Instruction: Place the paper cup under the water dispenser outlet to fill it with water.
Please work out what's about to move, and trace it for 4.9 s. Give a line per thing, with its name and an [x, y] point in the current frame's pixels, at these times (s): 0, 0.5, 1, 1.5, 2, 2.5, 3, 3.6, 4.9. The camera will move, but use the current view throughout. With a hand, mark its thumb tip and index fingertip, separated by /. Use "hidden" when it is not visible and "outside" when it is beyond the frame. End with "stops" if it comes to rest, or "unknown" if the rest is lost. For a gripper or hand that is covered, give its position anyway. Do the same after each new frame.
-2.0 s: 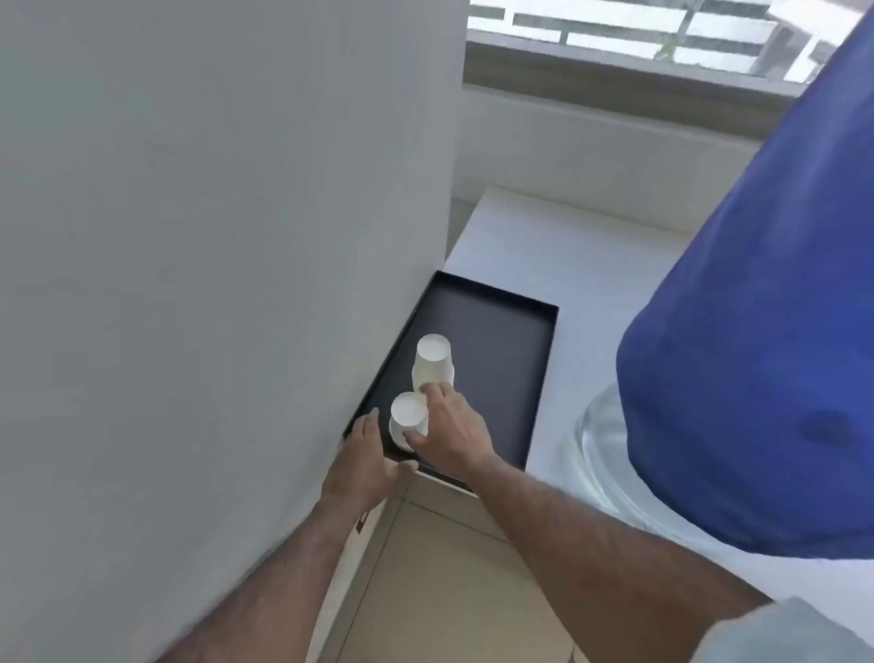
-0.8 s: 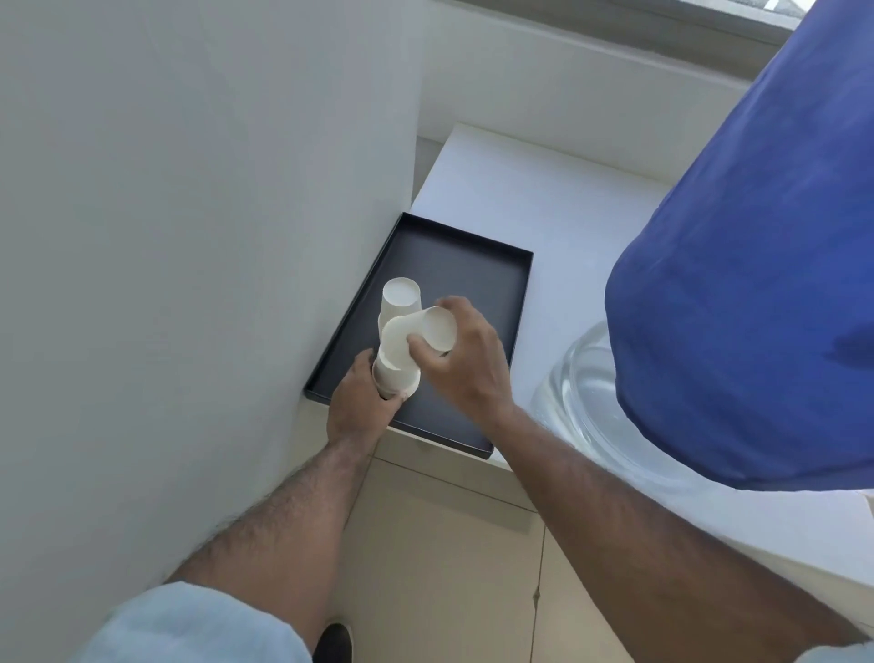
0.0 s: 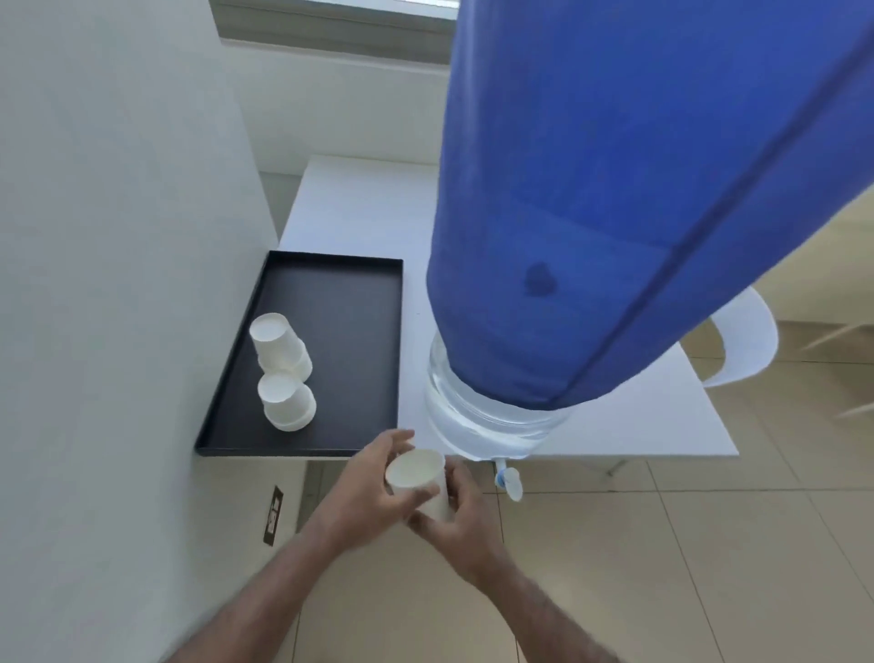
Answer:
white paper cup: [419, 481] [511, 518] [506, 490] [502, 488] [506, 488] [508, 489] [508, 490] [508, 491] [499, 489]
left hand: [435, 488]/[414, 436] [531, 505]/[520, 469] [525, 493]/[522, 479] [518, 468]/[515, 482] [518, 469]/[517, 482] [518, 469]/[514, 489] [518, 469]/[509, 489] [520, 470]/[513, 490] [521, 471]/[518, 492]
right hand: [404, 512]/[425, 467] [499, 542]/[513, 507] [496, 511]/[503, 476] [494, 512]/[504, 474] [498, 512]/[509, 473] [497, 512]/[510, 472] [501, 514]/[511, 473] [499, 514]/[511, 473] [488, 511]/[504, 478]

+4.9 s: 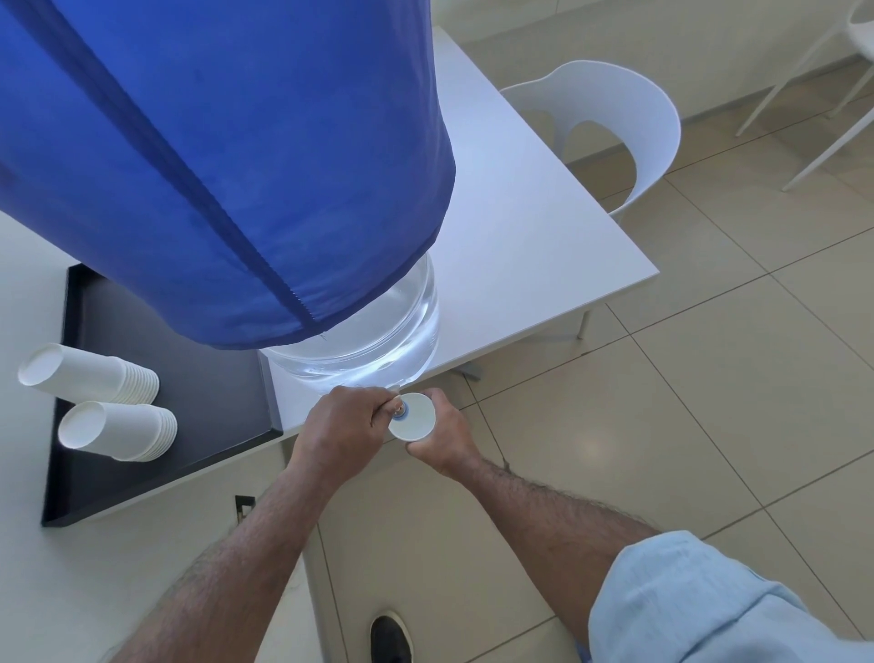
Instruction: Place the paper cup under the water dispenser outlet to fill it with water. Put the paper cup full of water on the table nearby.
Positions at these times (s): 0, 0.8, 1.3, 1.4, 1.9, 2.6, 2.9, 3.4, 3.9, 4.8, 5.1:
white paper cup: [412, 417] [417, 420] [416, 419] [416, 419] [415, 418] [418, 419] [420, 419] [418, 419] [415, 419] [513, 349] [512, 292]
left hand: [395, 398]/[390, 424] [394, 395]/[397, 409] [394, 396]/[397, 407] [394, 396]/[399, 406] [393, 398]/[398, 403] [394, 401]/[396, 413] [402, 412]/[405, 401] [400, 435]/[403, 412] [403, 442]/[381, 400] [453, 433]/[444, 392] [460, 429]/[452, 389]
right hand: [406, 444]/[415, 402] [412, 448]/[420, 404] [411, 446]/[420, 403] [411, 447]/[419, 402] [408, 445]/[418, 402] [408, 446]/[418, 401] [407, 446]/[417, 403] [406, 444]/[415, 402] [407, 445]/[418, 403] [497, 376]/[519, 332] [496, 319]/[520, 278]

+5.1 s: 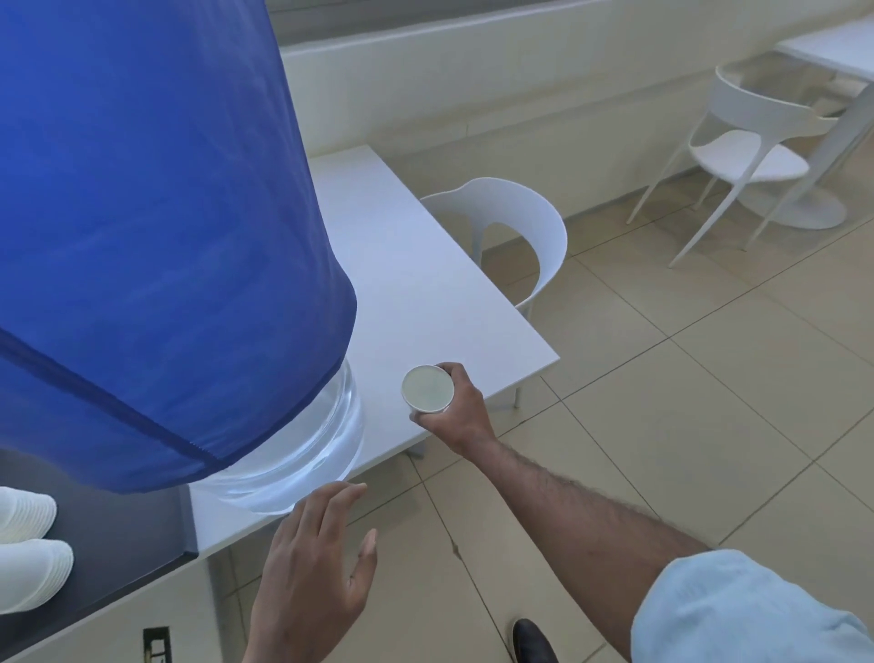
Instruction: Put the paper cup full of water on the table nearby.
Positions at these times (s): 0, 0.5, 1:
white paper cup: [427, 390] [432, 361] [432, 359]
left hand: [371, 541]/[365, 498] [394, 507]/[390, 467] [389, 493]/[388, 448]
right hand: [414, 416]/[434, 376] [417, 383]/[438, 348] [409, 381]/[449, 334]

